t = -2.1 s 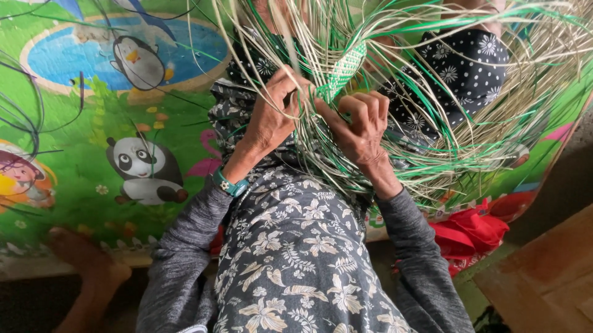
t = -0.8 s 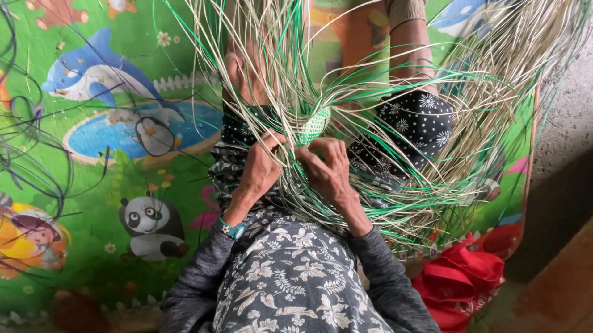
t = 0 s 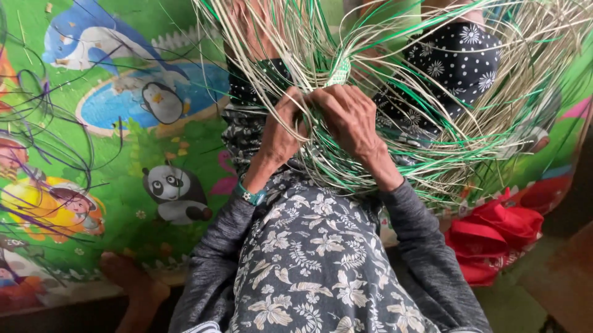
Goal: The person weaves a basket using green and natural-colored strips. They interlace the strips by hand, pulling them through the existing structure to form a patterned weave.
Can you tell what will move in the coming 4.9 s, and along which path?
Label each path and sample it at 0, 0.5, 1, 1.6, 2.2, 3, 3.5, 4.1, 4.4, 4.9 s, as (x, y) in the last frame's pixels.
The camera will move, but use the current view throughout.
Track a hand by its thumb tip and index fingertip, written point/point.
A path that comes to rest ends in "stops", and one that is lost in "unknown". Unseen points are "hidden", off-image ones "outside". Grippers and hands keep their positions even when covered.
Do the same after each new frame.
partly woven green and natural basket: (337, 74) (330, 84) (332, 80) (337, 86) (337, 73) (334, 76) (333, 78) (337, 74) (339, 79) hidden
left hand: (312, 110)/(310, 110) (303, 100)/(306, 104) (307, 103)/(309, 106) (301, 116)/(316, 97) (296, 109)/(307, 101) (311, 99)/(299, 109) (311, 110)/(312, 94) (322, 98)/(321, 90) (319, 89)/(323, 87) unknown
right hand: (321, 102)/(312, 95) (322, 121)/(315, 120) (321, 115)/(310, 109) (324, 81)/(313, 84) (314, 103)/(318, 98) (324, 111)/(316, 108) (324, 92)/(326, 79) (309, 118)/(314, 107) (316, 138)/(321, 127) (393, 195)/(398, 178)

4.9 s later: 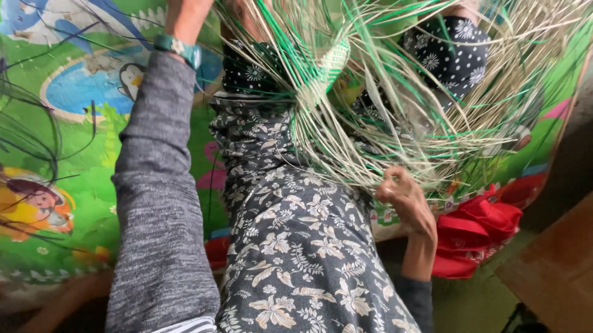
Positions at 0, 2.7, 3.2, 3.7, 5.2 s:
partly woven green and natural basket: hidden (473, 112) (563, 102) (435, 80) (407, 96)
right hand: (378, 191)/(382, 174) (413, 196)/(417, 178) (436, 204)/(440, 185) (385, 191)/(391, 150) (357, 190)/(384, 129)

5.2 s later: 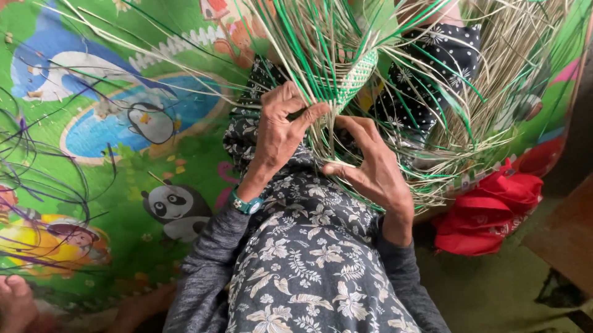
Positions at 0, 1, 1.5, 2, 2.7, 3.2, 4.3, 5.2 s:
partly woven green and natural basket: (348, 81) (332, 79) (363, 70) (351, 64) (340, 58) (331, 67) (336, 67) (362, 71)
left hand: (324, 105)/(311, 118) (300, 109)/(305, 109) (343, 103)/(343, 100) (336, 92)/(330, 94) (332, 87)/(324, 79) (334, 84)/(316, 73) (338, 88)/(337, 90) (357, 92)/(320, 82)
right hand: (320, 176)/(339, 115) (325, 131)/(319, 138) (337, 123)/(337, 128) (332, 119)/(330, 124) (350, 69)/(336, 59) (332, 78)/(325, 75) (323, 77)/(326, 84) (234, 167)/(222, 166)

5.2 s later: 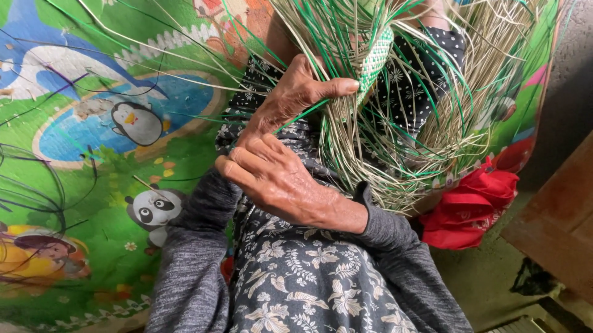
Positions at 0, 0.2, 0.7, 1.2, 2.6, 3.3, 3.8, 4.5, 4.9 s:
partly woven green and natural basket: (369, 61) (365, 58) (355, 56) (377, 47) (379, 48) (353, 44) (355, 43) (271, 70) (257, 63)
left hand: (354, 86)/(317, 76) (335, 84)/(317, 72) (313, 95)/(318, 87) (350, 78)/(350, 71) (309, 64)/(302, 49) (322, 83)/(317, 86) (326, 79)/(325, 81) (247, 103)/(246, 106) (238, 101)/(241, 102)
right hand: (234, 162)/(222, 161) (237, 177)/(216, 164) (386, 104)/(378, 100) (429, 22)/(449, 9) (421, 13)/(443, 1) (424, 45)/(438, 32) (338, 105)/(360, 75) (288, 117)/(289, 95) (272, 105)/(252, 96)

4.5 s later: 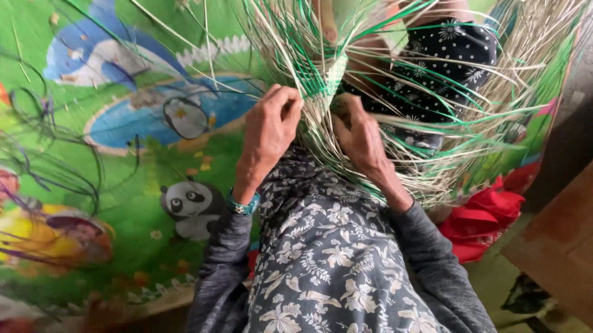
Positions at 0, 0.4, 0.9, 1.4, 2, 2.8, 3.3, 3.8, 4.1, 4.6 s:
partly woven green and natural basket: (330, 74) (329, 65) (345, 69) (333, 78) (328, 84) (321, 89) (324, 82) (332, 80) (330, 77) (335, 82)
right hand: (333, 119)/(337, 99) (324, 106)/(312, 96) (321, 120)/(312, 116) (476, 82)/(486, 39) (306, 92)/(312, 87) (310, 98)/(311, 94) (307, 101)/(312, 98) (315, 119)/(306, 113) (313, 102)/(316, 80) (328, 121)/(315, 116)

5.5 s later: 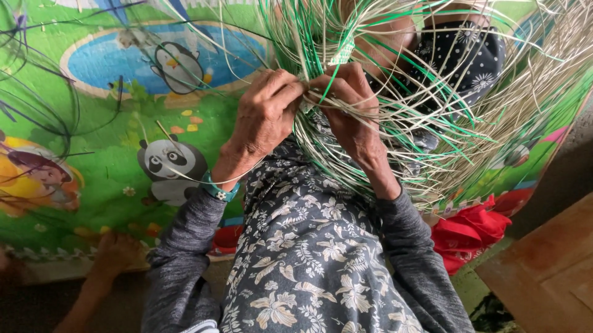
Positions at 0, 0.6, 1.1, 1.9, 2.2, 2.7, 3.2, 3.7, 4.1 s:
partly woven green and natural basket: (339, 56) (338, 60) (336, 61) (337, 60) (335, 60) (329, 61) (339, 64) (355, 67) (353, 62)
left hand: (305, 92)/(308, 92) (306, 95)/(306, 94) (304, 93)/(306, 90) (305, 96)/(305, 98) (302, 93)/(303, 97) (299, 88)/(297, 98) (302, 95)/(303, 99) (306, 109)/(309, 104) (303, 104)/(312, 104)
right hand: (311, 92)/(311, 81) (321, 85)/(315, 80) (315, 101)/(315, 88) (323, 88)/(312, 84) (315, 85)/(318, 80) (311, 96)/(315, 85) (323, 121)/(315, 107) (331, 101)/(336, 84) (325, 102)/(327, 94)

